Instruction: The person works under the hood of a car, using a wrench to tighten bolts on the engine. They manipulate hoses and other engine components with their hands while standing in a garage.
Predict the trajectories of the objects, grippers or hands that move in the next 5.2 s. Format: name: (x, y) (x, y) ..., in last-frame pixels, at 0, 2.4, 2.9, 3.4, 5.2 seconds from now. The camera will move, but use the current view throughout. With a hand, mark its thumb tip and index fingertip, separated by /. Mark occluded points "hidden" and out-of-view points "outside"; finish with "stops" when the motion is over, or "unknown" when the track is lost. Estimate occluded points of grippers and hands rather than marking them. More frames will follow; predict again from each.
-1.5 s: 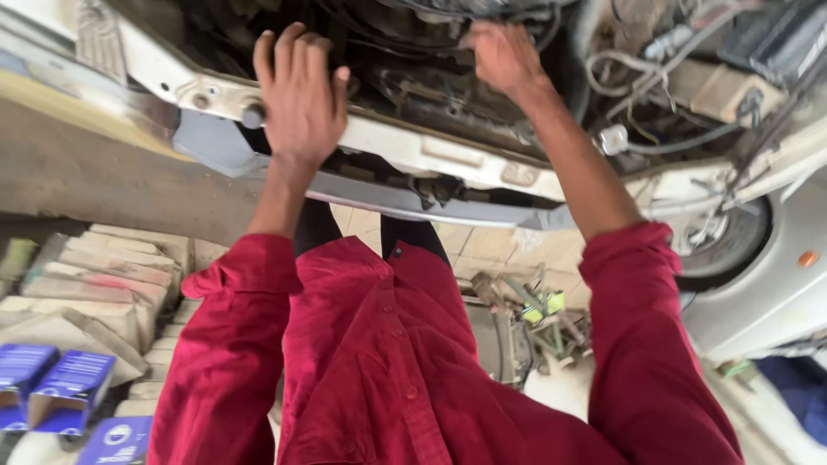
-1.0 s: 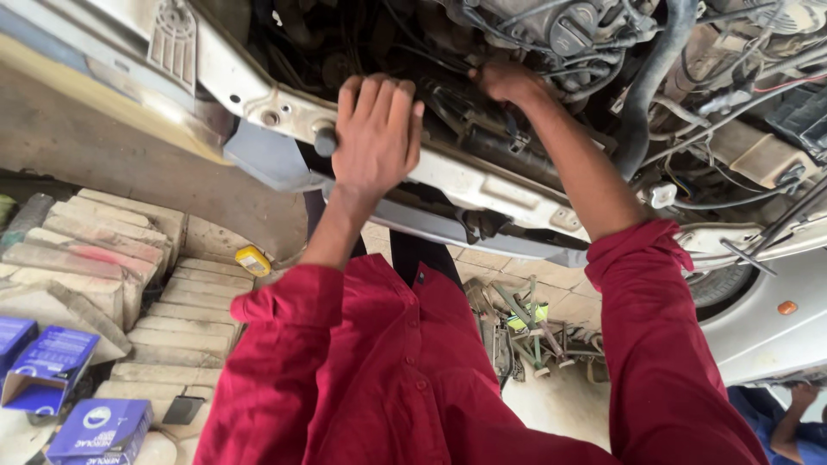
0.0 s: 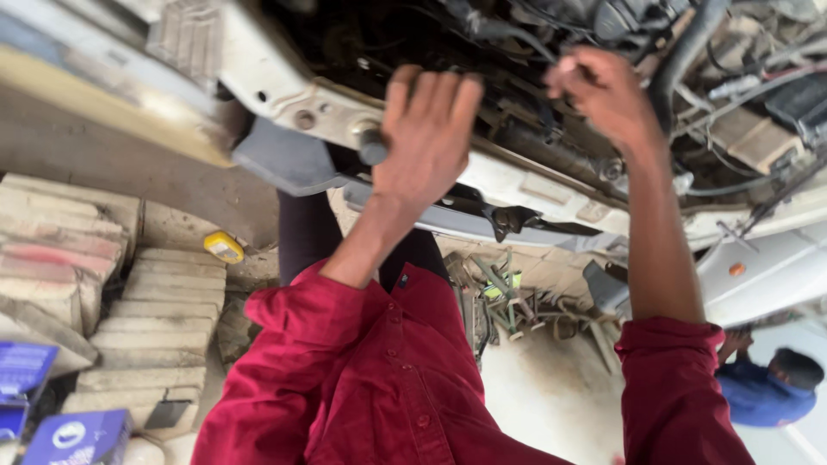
right hand: (554, 70)/(549, 90) (484, 37)/(472, 11) (695, 124)/(723, 105) (674, 82)/(691, 73) (686, 79)/(681, 79)

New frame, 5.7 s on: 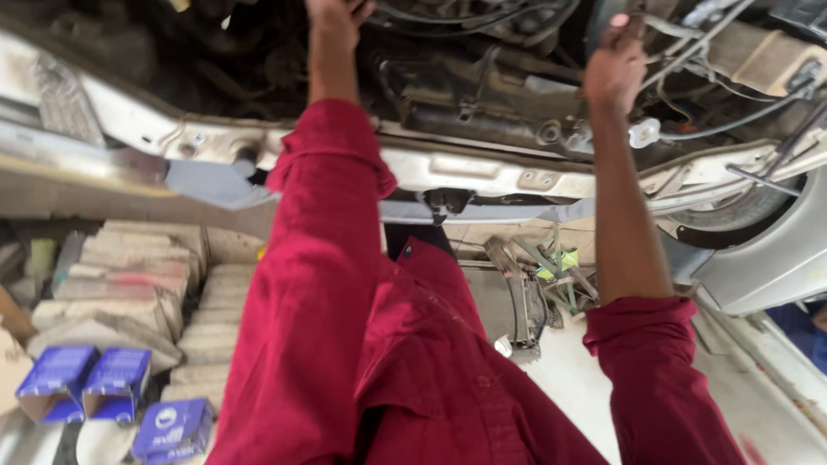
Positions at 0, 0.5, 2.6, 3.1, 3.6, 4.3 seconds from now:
right hand: (620, 4)/outside (605, 20)/(619, 25) (612, 10)/(628, 5) outside outside (610, 5)/(623, 15)

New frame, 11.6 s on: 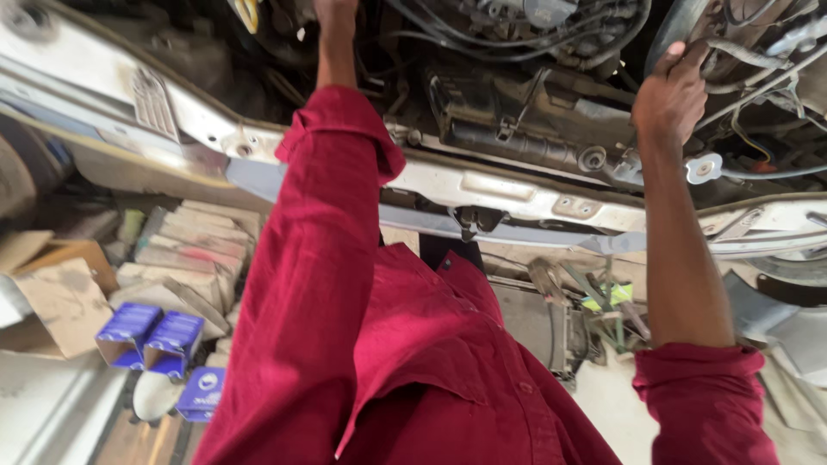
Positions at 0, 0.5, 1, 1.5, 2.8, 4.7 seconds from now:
right hand: (678, 33)/(695, 39) (680, 35)/(692, 47) (677, 33)/(712, 24) (672, 32)/(694, 37) unknown

